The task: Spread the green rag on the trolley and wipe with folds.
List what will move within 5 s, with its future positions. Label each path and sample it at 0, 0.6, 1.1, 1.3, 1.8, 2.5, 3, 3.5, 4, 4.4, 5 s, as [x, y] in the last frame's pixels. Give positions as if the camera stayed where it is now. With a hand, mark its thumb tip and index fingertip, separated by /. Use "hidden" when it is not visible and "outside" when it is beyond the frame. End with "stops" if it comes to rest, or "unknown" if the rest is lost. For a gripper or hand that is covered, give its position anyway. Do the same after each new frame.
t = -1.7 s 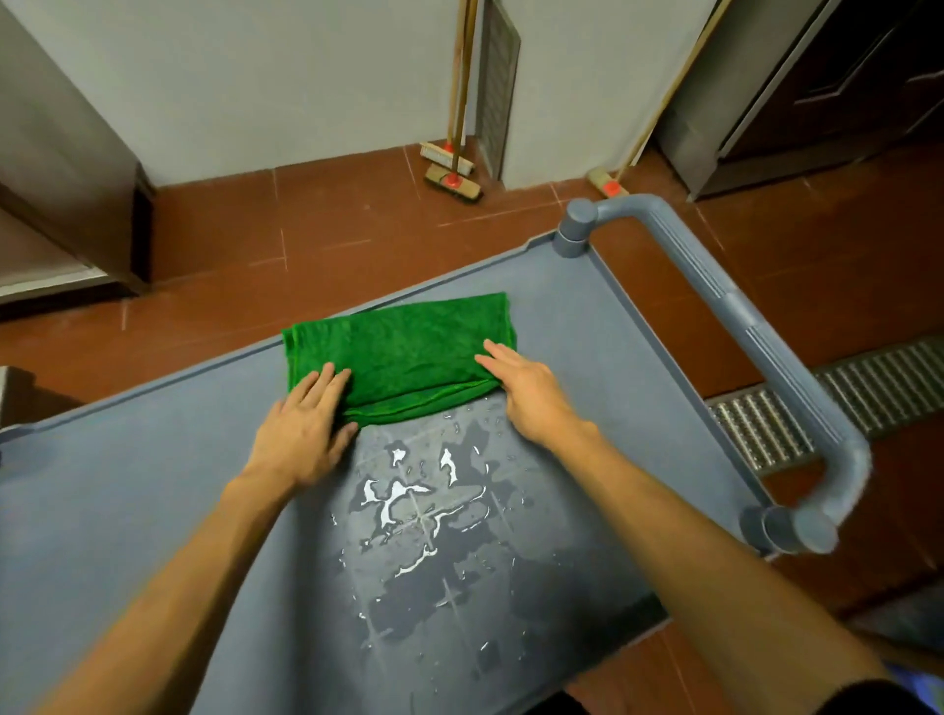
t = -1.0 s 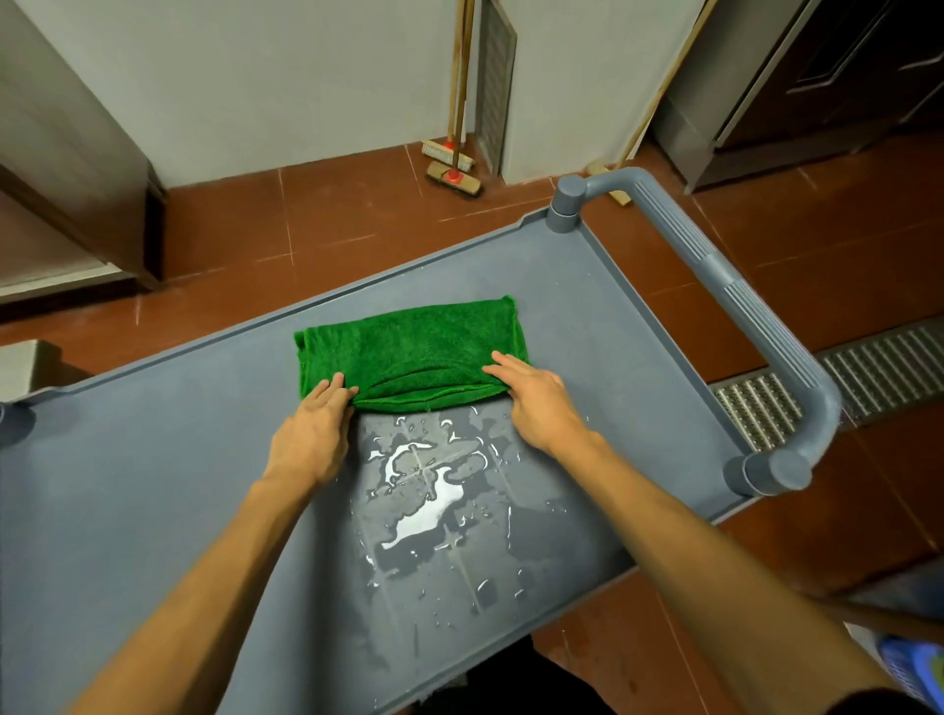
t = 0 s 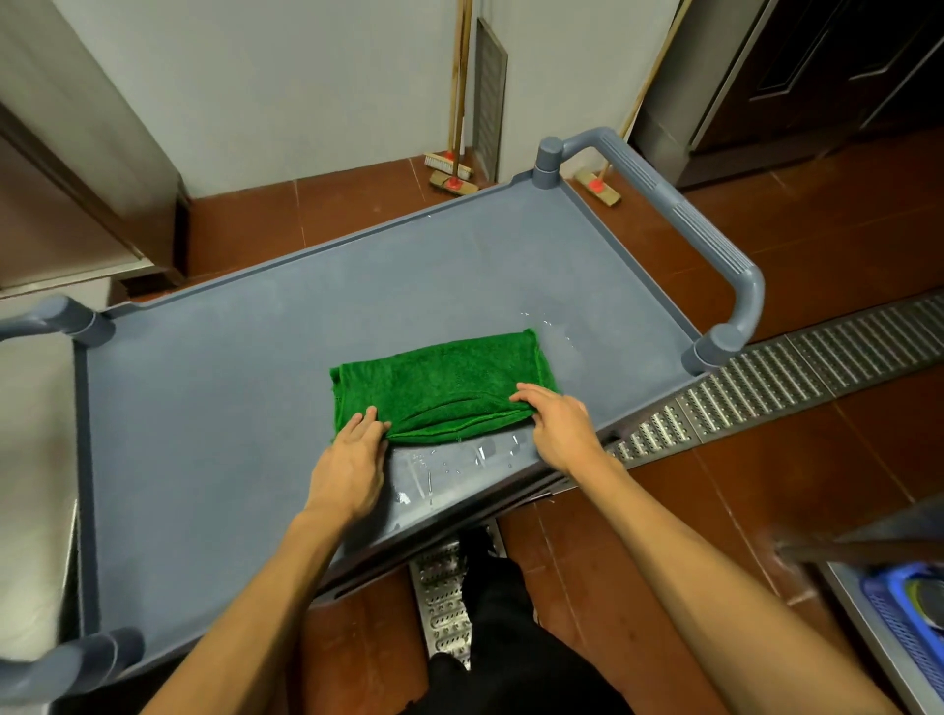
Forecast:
green rag: [441, 388] [440, 435] [418, 466] [402, 480] [324, 525] [359, 481] [475, 295] [496, 172] [494, 216] [495, 221] [519, 279]
left hand: [382, 440]/[383, 425] [374, 495]/[374, 472] [346, 542]/[356, 521] [322, 556]/[329, 525] [228, 610]/[233, 595] [231, 476]/[244, 457] [375, 279]/[383, 272] [415, 146]/[419, 141] [461, 268]/[449, 227] [457, 252]/[454, 238] [475, 314]/[472, 299]
right hand: [545, 419]/[513, 392] [540, 450]/[512, 429] [507, 480]/[480, 459] [481, 495]/[457, 470] [399, 538]/[375, 518] [466, 419]/[441, 399] [573, 262]/[554, 252] [577, 141]/[559, 129] [565, 235]/[545, 205] [567, 249]/[543, 221] [592, 314]/[571, 286]

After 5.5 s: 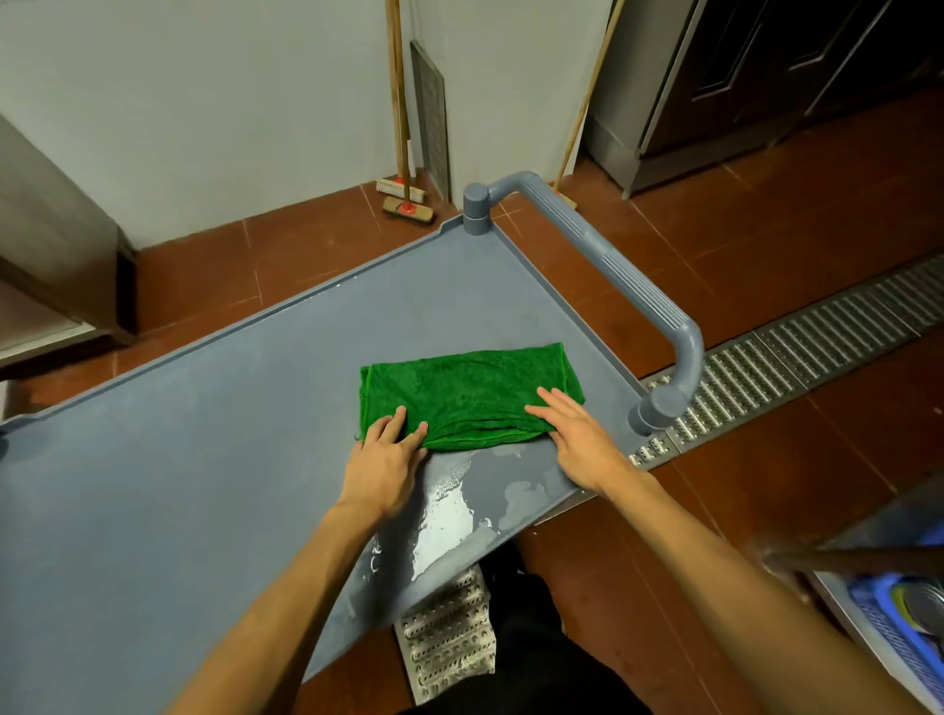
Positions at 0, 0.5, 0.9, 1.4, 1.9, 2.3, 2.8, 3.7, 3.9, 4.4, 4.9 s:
green rag: [469, 397] [474, 442] [461, 486] [419, 534] [353, 589] [281, 636] [186, 692] [221, 635] [233, 645] [200, 669] [196, 679]
left hand: [423, 448]/[421, 421] [429, 506]/[428, 475] [410, 560]/[412, 523] [367, 626]/[376, 581] [274, 693]/[289, 648] outside outside [74, 679]/[108, 659] outside/[190, 685] outside outside/[75, 703]
right hand: [558, 429]/[528, 400] [566, 464]/[538, 440] [524, 500]/[517, 477] [470, 548]/[478, 514] [393, 611]/[399, 566] [320, 666]/[327, 612] outside/[225, 684] [268, 524]/[261, 528] [237, 625]/[302, 626] [217, 654]/[182, 614] outside/[133, 690]

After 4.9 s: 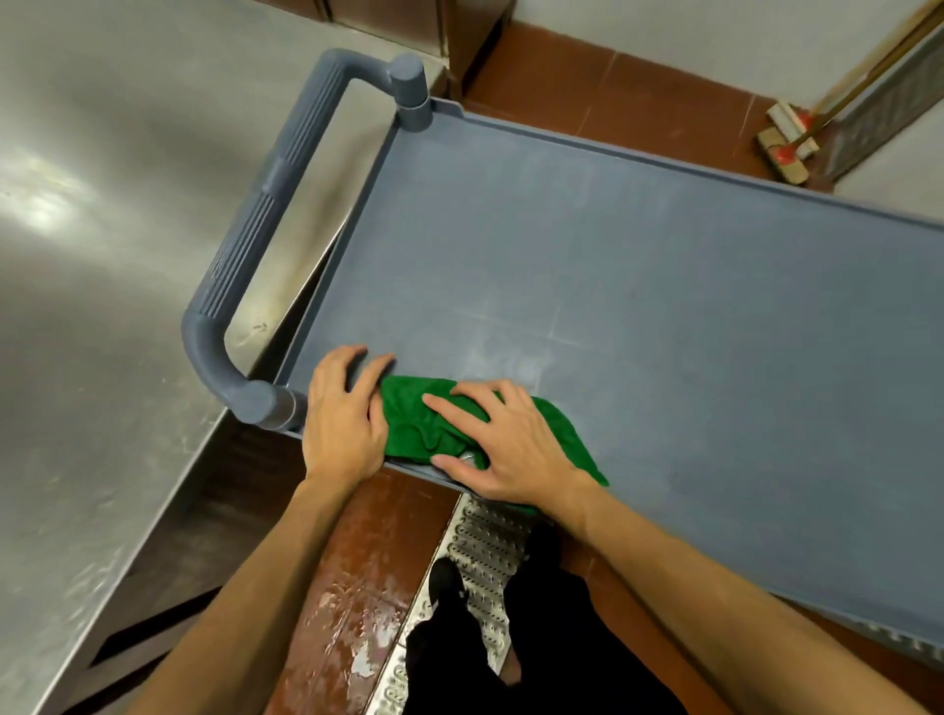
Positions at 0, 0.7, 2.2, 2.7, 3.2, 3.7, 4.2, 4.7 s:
green rag: [475, 431] [534, 454] [788, 473] [764, 467] [614, 433] [468, 403] [535, 422] [764, 487]
left hand: [373, 389]/[382, 360] [379, 388]/[383, 366] [380, 392]/[384, 374] [395, 394]/[393, 377] [392, 393]/[394, 377] [382, 385]/[383, 368] [515, 400]/[512, 374] [706, 451]/[700, 426]
right hand: [437, 454]/[432, 394] [524, 474]/[525, 433] [766, 482]/[803, 444] [747, 477]/[770, 456] [604, 468]/[617, 449] [451, 436]/[465, 415] [531, 467]/[541, 437] [761, 510]/[770, 486]

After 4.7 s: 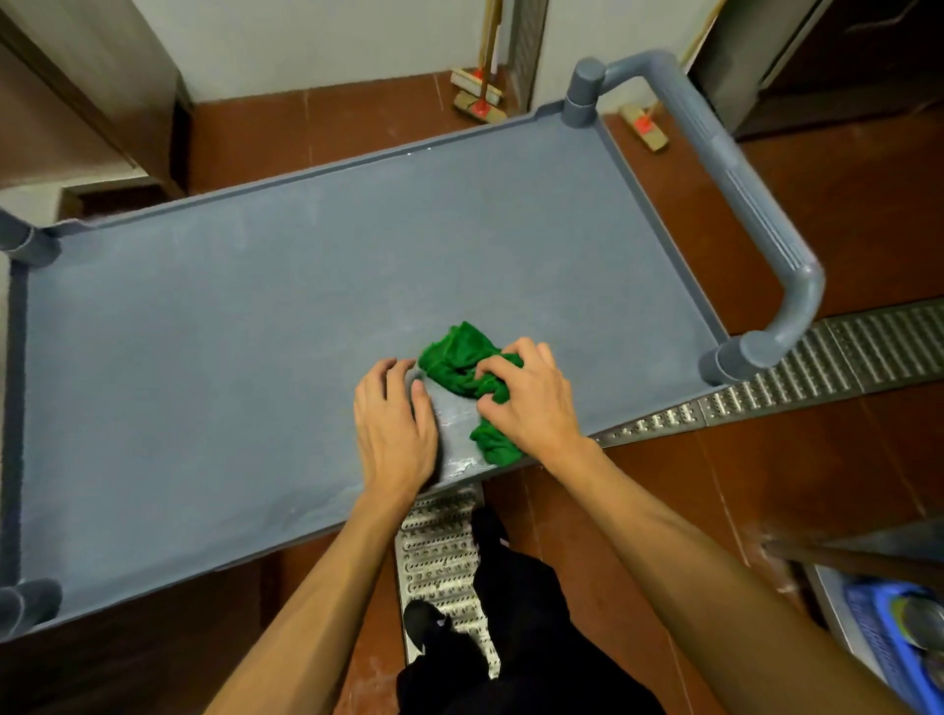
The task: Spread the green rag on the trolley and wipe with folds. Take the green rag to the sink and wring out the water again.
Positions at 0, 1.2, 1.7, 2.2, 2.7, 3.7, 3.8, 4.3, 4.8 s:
green rag: [479, 383] [535, 368] [371, 413] [185, 471] [153, 507] outside outside outside hidden
left hand: [414, 386]/[409, 369] [366, 393]/[370, 379] [207, 450]/[219, 430] [90, 499]/[109, 472] [69, 499]/[151, 483] outside outside unknown
right hand: [487, 402]/[483, 379] [539, 359]/[544, 334] [369, 405]/[378, 374] [173, 469]/[188, 432] [175, 483]/[164, 465] outside outside unknown

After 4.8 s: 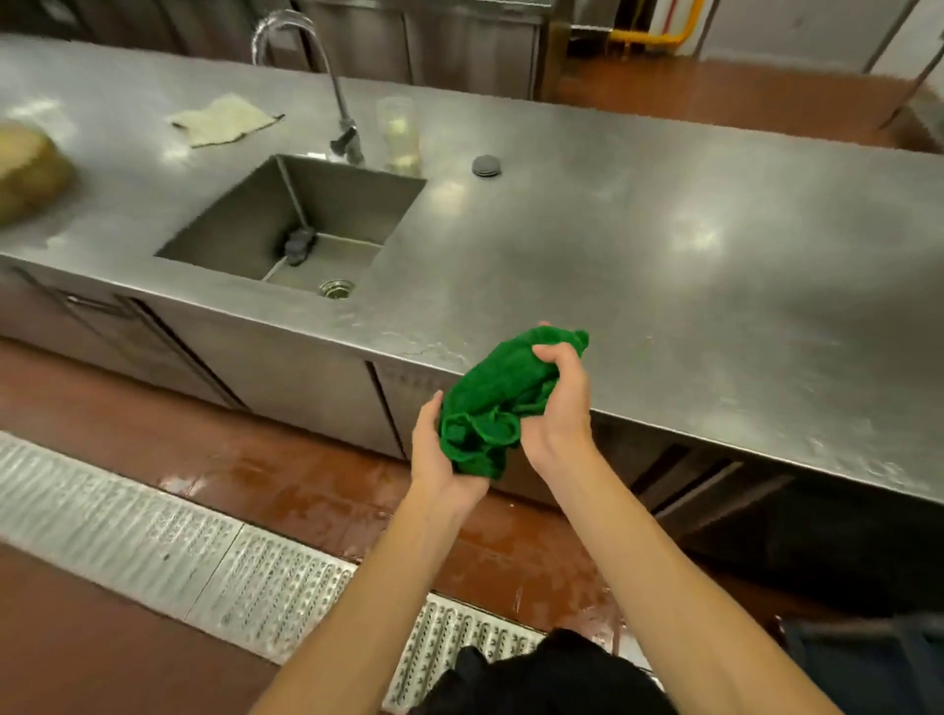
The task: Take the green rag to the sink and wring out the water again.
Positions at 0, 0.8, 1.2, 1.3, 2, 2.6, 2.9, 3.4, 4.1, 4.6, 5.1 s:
green rag: [499, 398] [200, 266] [217, 192] [214, 164] [229, 100] [253, 80] [225, 65] [225, 78] [243, 74] [247, 79] [229, 66]
left hand: [449, 391]/[484, 391] [180, 268]/[210, 256] [185, 164]/[202, 180] [190, 132]/[204, 160] [223, 81]/[249, 97] [256, 69]/[252, 47] [229, 50]/[226, 39] [232, 62]/[231, 53] [246, 76]/[261, 81] [259, 95]/[265, 87] [230, 54]/[217, 51]
right hand: [527, 353]/[523, 347] [229, 309]/[193, 219] [248, 195]/[226, 147] [244, 169]/[239, 131] [255, 126]/[228, 63] [261, 95]/[275, 99] [228, 95]/[230, 90] [218, 109]/[222, 99] [232, 72]/[226, 50] [217, 65]/[234, 46] [244, 49]/[244, 77]

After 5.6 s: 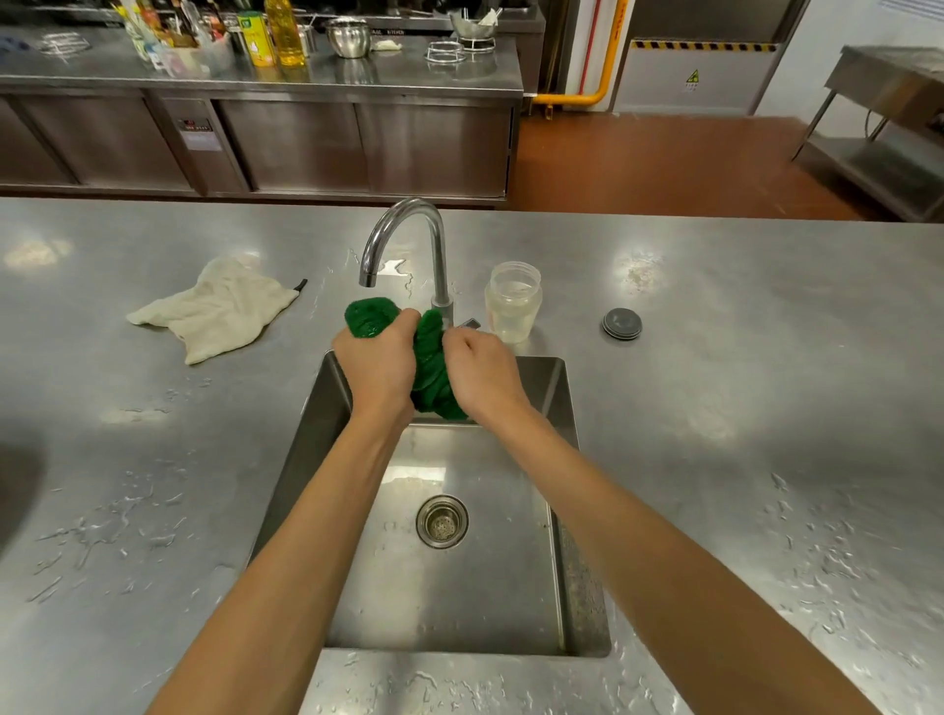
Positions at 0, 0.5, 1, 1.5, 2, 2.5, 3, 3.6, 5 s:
green rag: [425, 358] [426, 362] [431, 365] [411, 366] [414, 353] [419, 351] [432, 355] [449, 365] outside
left hand: [413, 327]/[397, 334] [414, 340]/[434, 338] [435, 341]/[432, 337] [430, 322]/[423, 322] [363, 332]/[363, 320] [400, 334]/[409, 330] [409, 330]/[417, 321] [428, 316]/[425, 330] outside
right hand: [449, 327]/[437, 361] [455, 403]/[450, 303] [424, 417]/[452, 417] [414, 437]/[420, 414] [456, 373]/[480, 320] [438, 316]/[460, 352] [464, 325]/[467, 365] [485, 344]/[493, 378] outside

